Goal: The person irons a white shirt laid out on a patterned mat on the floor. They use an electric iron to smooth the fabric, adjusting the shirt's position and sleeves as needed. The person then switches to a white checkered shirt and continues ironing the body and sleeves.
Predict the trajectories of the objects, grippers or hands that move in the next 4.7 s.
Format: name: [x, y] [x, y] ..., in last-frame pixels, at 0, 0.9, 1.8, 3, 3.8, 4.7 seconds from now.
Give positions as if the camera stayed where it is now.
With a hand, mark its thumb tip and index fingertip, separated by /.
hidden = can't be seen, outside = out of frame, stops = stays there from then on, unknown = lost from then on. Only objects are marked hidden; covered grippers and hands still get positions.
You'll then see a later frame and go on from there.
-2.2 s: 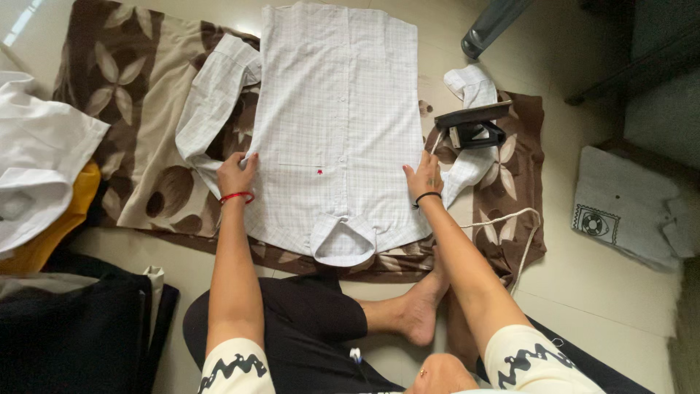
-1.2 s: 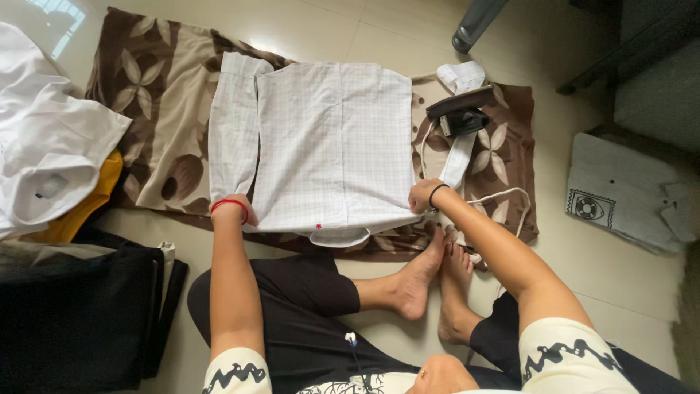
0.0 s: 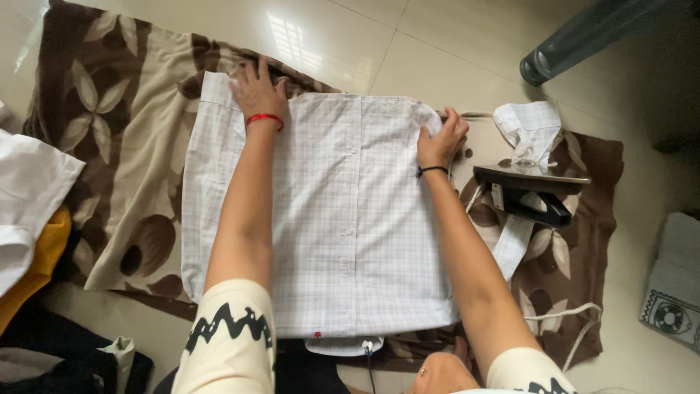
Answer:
white checkered shirt: [350, 219] [348, 210] [346, 213] [352, 203] [356, 209] [356, 209]
black electric iron: [530, 193] [530, 193] [530, 193] [530, 193] [530, 193] [512, 161]
left hand: [284, 81]/[260, 55] [318, 83]/[319, 72] [202, 82]/[205, 86] [352, 230]/[345, 200] [355, 234]/[346, 203] [345, 239]/[349, 209]
right hand: [425, 131]/[447, 113] [392, 111]/[405, 91] [356, 148]/[365, 122] [426, 119]/[433, 108] [406, 169]/[425, 146] [508, 140]/[524, 136]

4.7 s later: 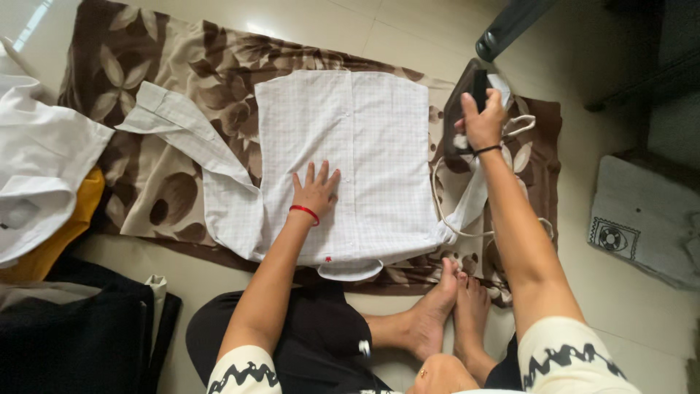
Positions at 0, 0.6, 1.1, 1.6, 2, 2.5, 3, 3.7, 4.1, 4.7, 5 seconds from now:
black electric iron: [468, 112] [392, 177] [410, 118] [410, 139] [407, 165] [402, 113] [399, 133] [380, 141] [371, 96] [377, 141] [380, 182]
right hand: [465, 95]/[479, 93] [392, 154]/[400, 156] [413, 94]/[420, 97] [411, 114]/[417, 118] [407, 141]/[414, 144] [405, 88]/[411, 91] [399, 108]/[406, 112] [379, 118]/[387, 122] [371, 72]/[377, 75] [372, 117]/[380, 119] [372, 160]/[380, 161]

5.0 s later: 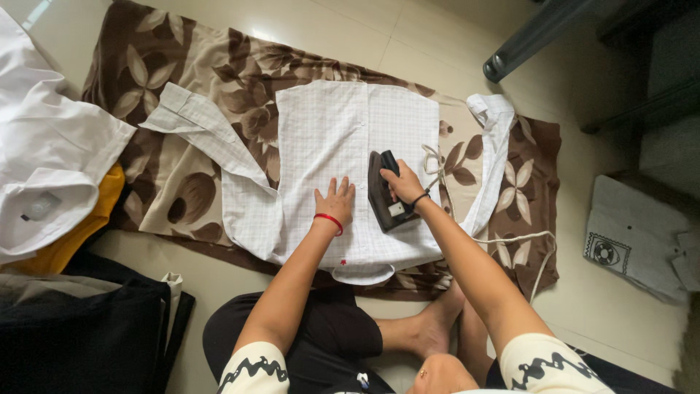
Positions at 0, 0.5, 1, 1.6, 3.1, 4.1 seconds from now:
black electric iron: [389, 193] [384, 172] [383, 162] [388, 142] [406, 125] [423, 112]
right hand: [381, 171]/[388, 172] [376, 150]/[381, 152] [376, 140]/[382, 142] [378, 121]/[384, 122] [407, 101]/[411, 104] [427, 87]/[433, 91]

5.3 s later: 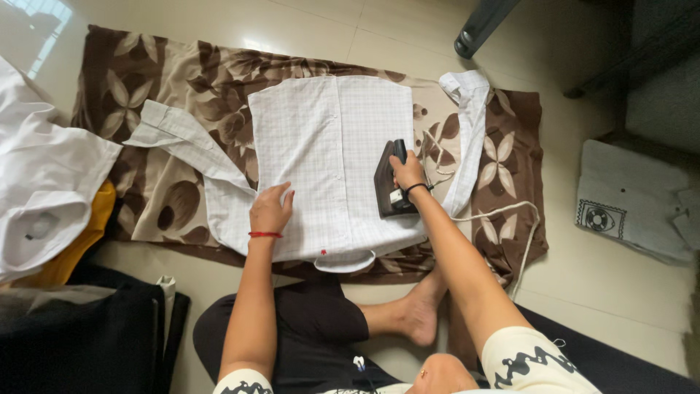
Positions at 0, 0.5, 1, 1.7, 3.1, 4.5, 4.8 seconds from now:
black electric iron: [396, 181] [395, 115] [372, 140] [313, 186] [307, 154] [317, 144] [307, 158]
left hand: [291, 192]/[288, 183] [286, 177]/[282, 164] [264, 174]/[258, 161] [269, 172]/[262, 159] [238, 156]/[232, 146] [249, 153]/[249, 146] [262, 160]/[262, 153]
right hand: [391, 157]/[398, 160] [394, 89]/[401, 91] [368, 112]/[379, 118] [313, 156]/[323, 160] [318, 120]/[322, 134] [323, 108]/[328, 120] [312, 124]/[319, 134]

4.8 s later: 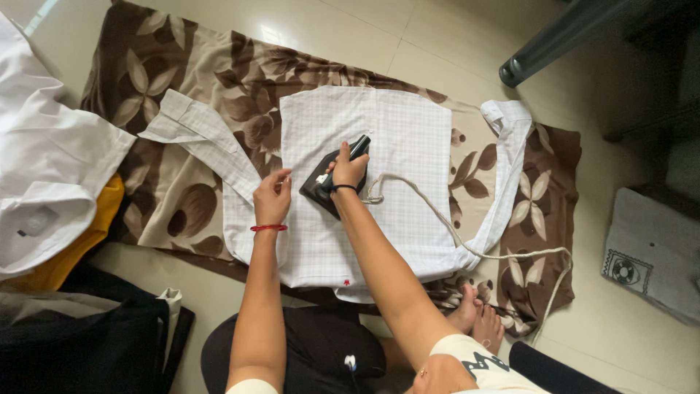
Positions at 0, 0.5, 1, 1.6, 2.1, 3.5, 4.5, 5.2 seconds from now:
black electric iron: [334, 178] [334, 142] [342, 117] [334, 134] [334, 119] [313, 153] [297, 137] [299, 172]
left hand: [287, 178]/[287, 170] [290, 188]/[291, 177] [290, 188]/[292, 179] [292, 189]/[288, 177] [290, 187]/[287, 180] [284, 192]/[275, 186] [269, 176]/[263, 177] [265, 172]/[260, 175]
right hand: [344, 143]/[349, 154] [349, 106]/[349, 122] [357, 79]/[360, 92] [336, 99]/[345, 108] [330, 81]/[340, 88] [297, 126]/[306, 129] [284, 110]/[291, 116] [284, 149]/[292, 149]

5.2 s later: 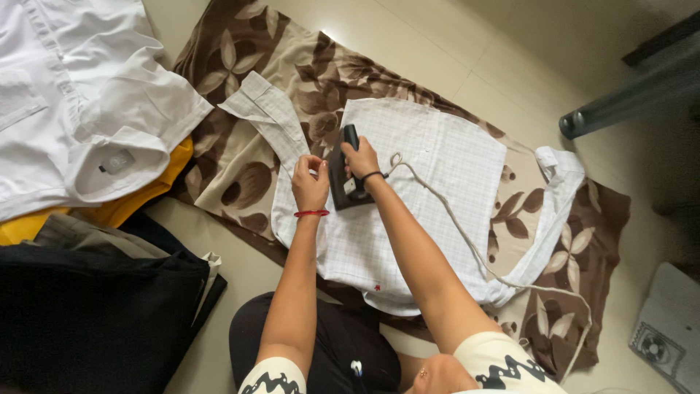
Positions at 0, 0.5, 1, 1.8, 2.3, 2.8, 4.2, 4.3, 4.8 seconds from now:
black electric iron: [350, 170] [346, 131] [365, 182] [366, 124] [370, 112] [383, 114] [383, 108] [378, 115] [400, 208]
left hand: [324, 161]/[318, 162] [325, 160]/[319, 161] [325, 161]/[320, 161] [348, 177]/[345, 177] [370, 206]/[362, 169] [365, 208]/[362, 169] [360, 194]/[359, 177] [351, 175]/[351, 174] [337, 167]/[340, 163]
right hand: [343, 145]/[349, 147] [339, 105]/[346, 108] [352, 159]/[358, 161] [361, 100]/[365, 99] [366, 98]/[368, 77] [381, 105]/[376, 92] [384, 86]/[396, 76] [379, 95]/[389, 85] [402, 189]/[405, 179]

